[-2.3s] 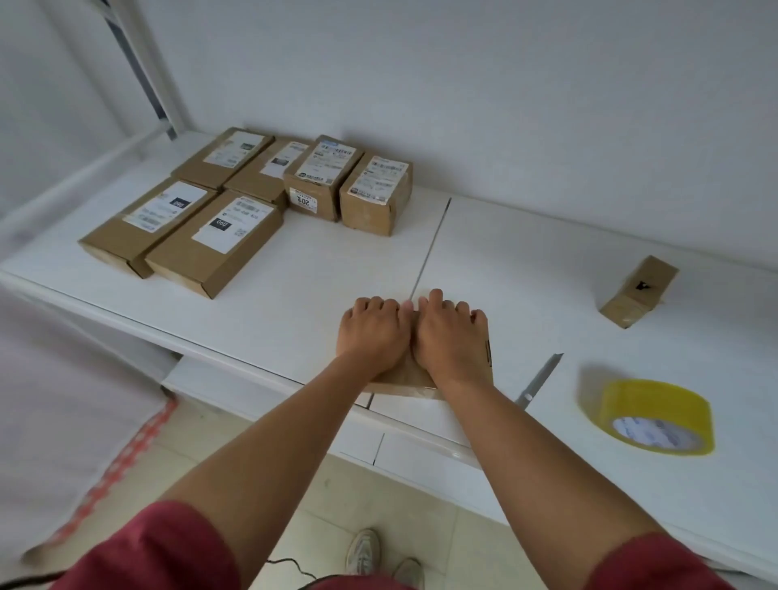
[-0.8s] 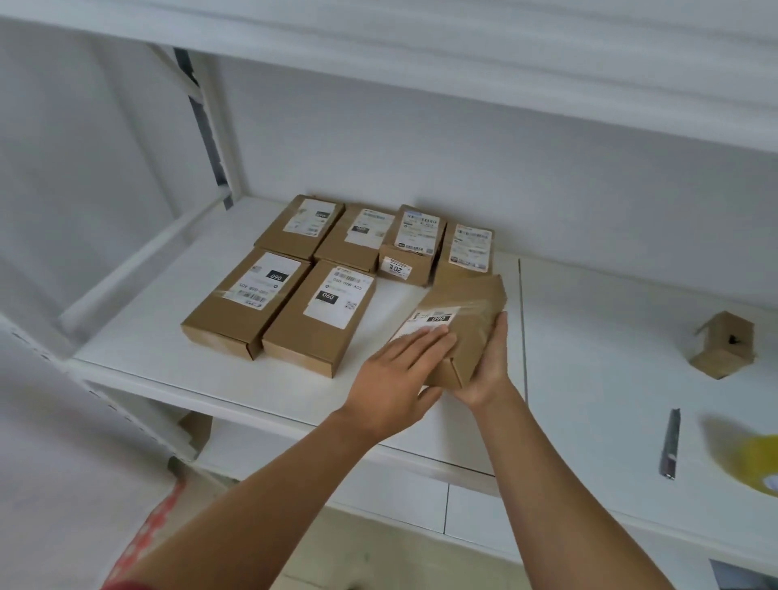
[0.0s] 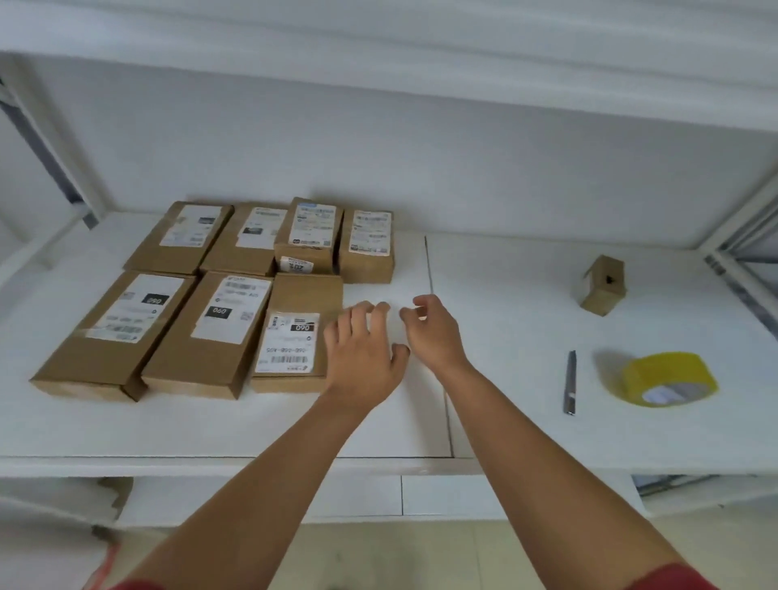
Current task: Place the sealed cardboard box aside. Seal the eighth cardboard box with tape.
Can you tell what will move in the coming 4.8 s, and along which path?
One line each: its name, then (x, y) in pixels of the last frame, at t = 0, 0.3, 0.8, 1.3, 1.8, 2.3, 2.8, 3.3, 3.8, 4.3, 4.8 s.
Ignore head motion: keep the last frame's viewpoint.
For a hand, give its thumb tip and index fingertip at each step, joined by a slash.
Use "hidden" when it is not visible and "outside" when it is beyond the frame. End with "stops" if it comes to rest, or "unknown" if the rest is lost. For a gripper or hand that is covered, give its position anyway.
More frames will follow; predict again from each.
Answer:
small cardboard box with a tear: (603, 285) (603, 285) (603, 285) (609, 275) (527, 340) (543, 350) stops
yellow tape roll: (669, 380) (669, 380) (669, 380) (669, 380) (651, 381) (664, 382) (666, 380) (673, 366) (721, 358) (667, 374) (667, 374)
metal utility knife: (570, 382) (570, 382) (570, 382) (570, 382) (570, 382) (570, 382) (570, 382) (570, 382) (570, 382) (570, 382) (569, 361)
left hand: (394, 345)/(380, 312) (557, 325)/(544, 304) (640, 305)/(616, 269) (619, 301)/(611, 272) (545, 372)/(527, 345) (617, 377)/(615, 350) (607, 382)/(618, 386) (628, 366)/(639, 374) (655, 370)/(651, 375) (612, 402)/(611, 396) (590, 417)/(595, 410)
right hand: (404, 307)/(410, 301) (616, 294)/(619, 286) (691, 336)/(674, 345) (680, 336)/(665, 340) (642, 349)/(631, 351) (657, 345)/(653, 352) (666, 348)/(662, 349) (697, 341)/(684, 339) (746, 330)/(729, 333) (635, 335)/(617, 326) (573, 358)/(571, 360)

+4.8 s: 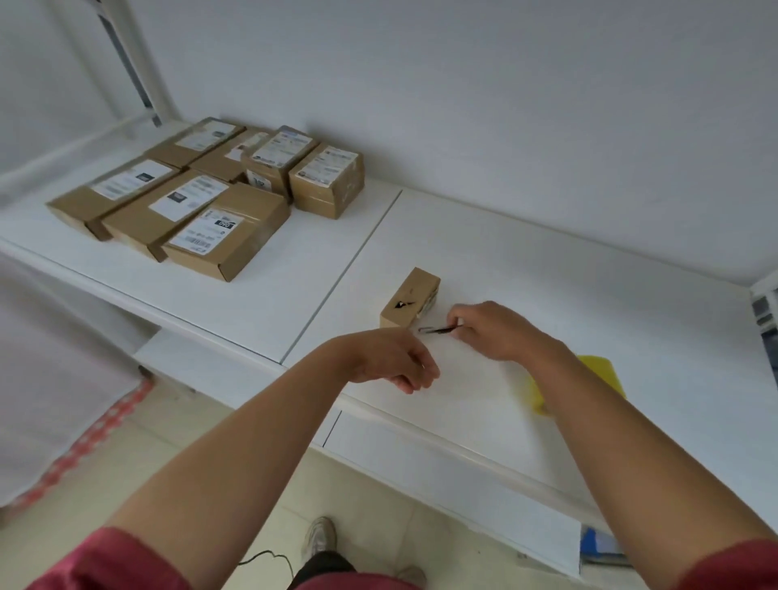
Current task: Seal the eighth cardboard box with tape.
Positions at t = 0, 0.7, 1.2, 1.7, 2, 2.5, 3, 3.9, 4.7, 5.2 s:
small cardboard box with a tear: (410, 300) (410, 300) (410, 300) (410, 300) (410, 300) (410, 300) (410, 300) (398, 307) (392, 307) (391, 308)
metal utility knife: (442, 328) (520, 332) (500, 303) (481, 280) (481, 274) (446, 313) (442, 332) stops
left hand: (418, 379)/(431, 377) (432, 370)/(443, 366) (423, 373)/(429, 373) (395, 376)/(399, 378) (368, 367)/(373, 357) (378, 308)/(386, 297) (407, 291)/(414, 272) (363, 310)/(387, 279) (367, 312)/(370, 271) (364, 311)/(381, 291)
right hand: (454, 330)/(453, 332) (490, 317)/(483, 323) (480, 301)/(478, 307) (467, 277)/(464, 272) (469, 268)/(464, 262) (448, 341)/(443, 325) (422, 279)/(421, 282) (423, 278)/(421, 277) (401, 286)/(395, 286) (398, 285)/(393, 287)

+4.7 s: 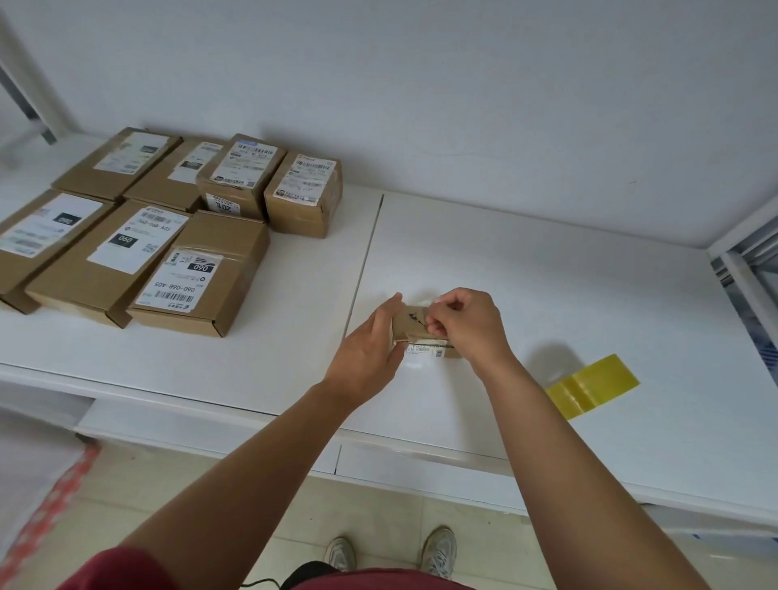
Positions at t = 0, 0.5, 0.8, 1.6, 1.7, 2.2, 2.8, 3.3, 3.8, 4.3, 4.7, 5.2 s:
small cardboard box with a tear: (423, 332) (420, 333) (421, 334) (423, 332) (424, 333) (421, 331) (426, 330) (425, 330) (454, 338) (442, 335) stops
yellow tape roll: (591, 387) (591, 387) (591, 387) (591, 387) (591, 387) (591, 387) (591, 387) (591, 387) (591, 387) (569, 388) (572, 387) (608, 364)
left hand: (402, 345)/(397, 300) (398, 344)/(413, 319) (395, 343)/(414, 315) (389, 342)/(414, 314) (392, 342)/(414, 314) (391, 347)/(423, 319) (398, 346)/(413, 313) (402, 350)/(413, 320) (469, 346)/(456, 320) (532, 403)/(541, 373) (547, 393)/(539, 381) (558, 379)/(568, 373)
right hand: (437, 312)/(432, 313) (435, 311)/(429, 314) (434, 306)/(433, 314) (425, 344)/(432, 308) (427, 349)/(431, 312) (442, 347)/(435, 321) (442, 343)/(441, 321) (441, 346)/(438, 327) (562, 336)/(565, 338) (590, 363)/(623, 390) (604, 363)/(637, 393) (657, 341)/(663, 355)

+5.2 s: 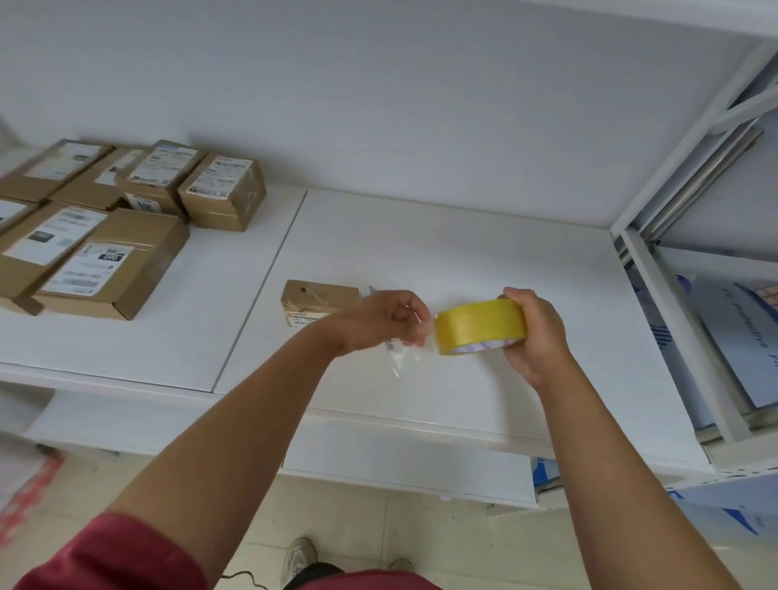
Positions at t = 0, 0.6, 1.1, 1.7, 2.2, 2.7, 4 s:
small cardboard box with a tear: (319, 302) (319, 302) (319, 302) (319, 302) (319, 302) (330, 303) (272, 194)
yellow tape roll: (481, 326) (476, 317) (417, 270) (323, 212) (319, 220) (331, 226) (280, 273)
left hand: (418, 335)/(424, 329) (374, 341)/(401, 336) (320, 303)/(323, 303) (307, 301)/(298, 303) (306, 295)/(288, 317) (316, 306)/(308, 275) (231, 159)/(257, 193)
right hand: (494, 294)/(501, 306) (494, 279)/(503, 301) (419, 240)/(445, 261) (322, 226)/(332, 198) (320, 231)/(325, 203) (329, 240)/(340, 213) (244, 325)/(276, 295)

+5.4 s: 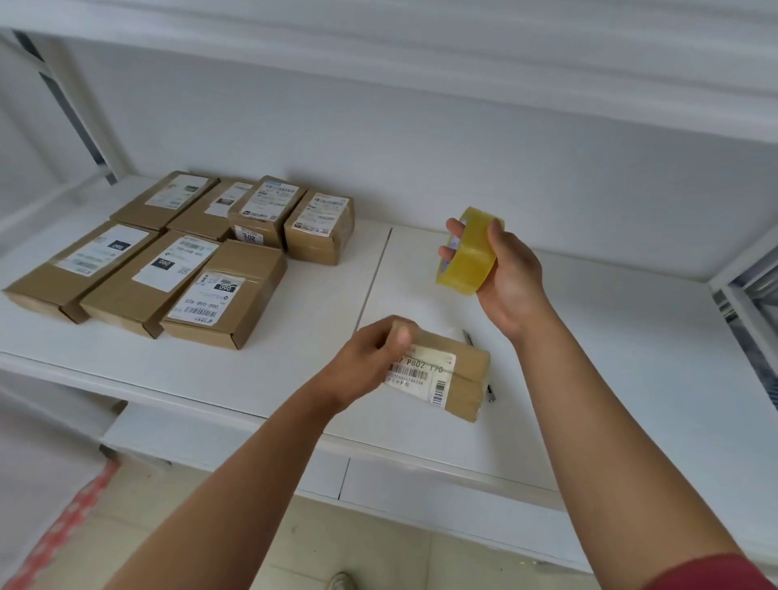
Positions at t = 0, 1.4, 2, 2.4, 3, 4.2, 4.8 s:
small cardboard box with a tear: (435, 370) (378, 313) (390, 330) (389, 331) (389, 329) (362, 308) (356, 299)
yellow tape roll: (469, 251) (451, 375) (461, 392) (461, 392) (461, 392) (461, 392) (484, 392)
metal utility knife: (485, 382) (485, 382) (485, 382) (486, 342) (413, 319) (500, 337) (502, 333)
left hand: (416, 326)/(424, 341) (385, 327)/(363, 301) (393, 357)/(392, 329) (398, 365)/(392, 328) (384, 363)/(377, 327) (372, 333)/(334, 302) (367, 312)/(345, 312)
right hand: (489, 220)/(469, 229) (438, 326)/(437, 334) (480, 337)/(479, 376) (485, 331)/(485, 344) (413, 326)/(412, 328) (519, 373)/(501, 351) (457, 359)/(475, 359)

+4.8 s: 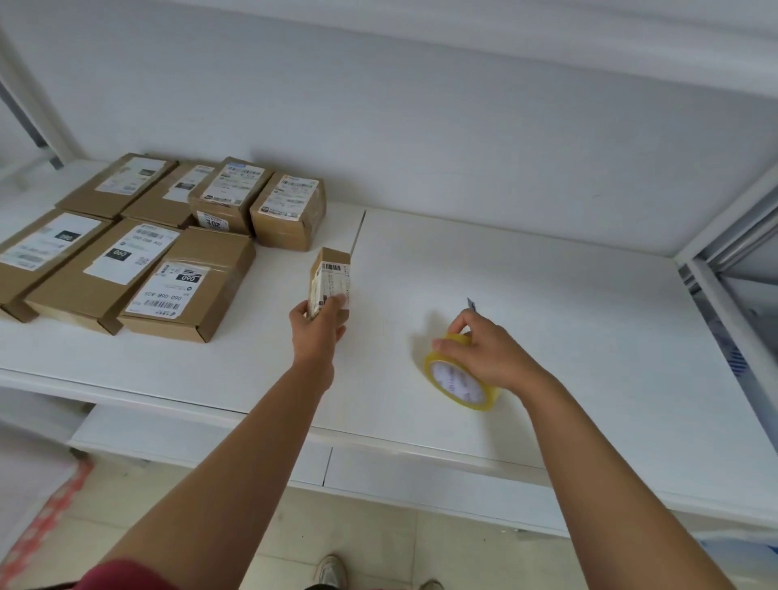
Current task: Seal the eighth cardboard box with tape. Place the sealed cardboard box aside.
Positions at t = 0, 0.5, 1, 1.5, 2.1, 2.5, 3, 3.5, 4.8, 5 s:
small cardboard box with a tear: (328, 285) (396, 284) (490, 320) (517, 342) (529, 361) (537, 367) (525, 361) (442, 340) (277, 274) (278, 272)
yellow tape roll: (461, 373) (571, 336) (574, 354) stops
left hand: (340, 298)/(317, 299) (406, 303)/(379, 295) (472, 308)/(477, 312) (528, 356)/(498, 340) (529, 333)/(508, 336) (539, 333)/(512, 337) (551, 364)/(506, 326) (438, 330)/(428, 321) (220, 287)/(223, 276) (219, 290)/(224, 277)
right hand: (433, 342)/(451, 341) (554, 358)/(561, 339) (497, 345)/(542, 296) (519, 344)/(532, 339) (549, 345)/(536, 347) (566, 354)/(541, 343) (563, 343)/(519, 351) (464, 316)/(448, 327) (289, 270)/(313, 275) (287, 269)/(305, 267)

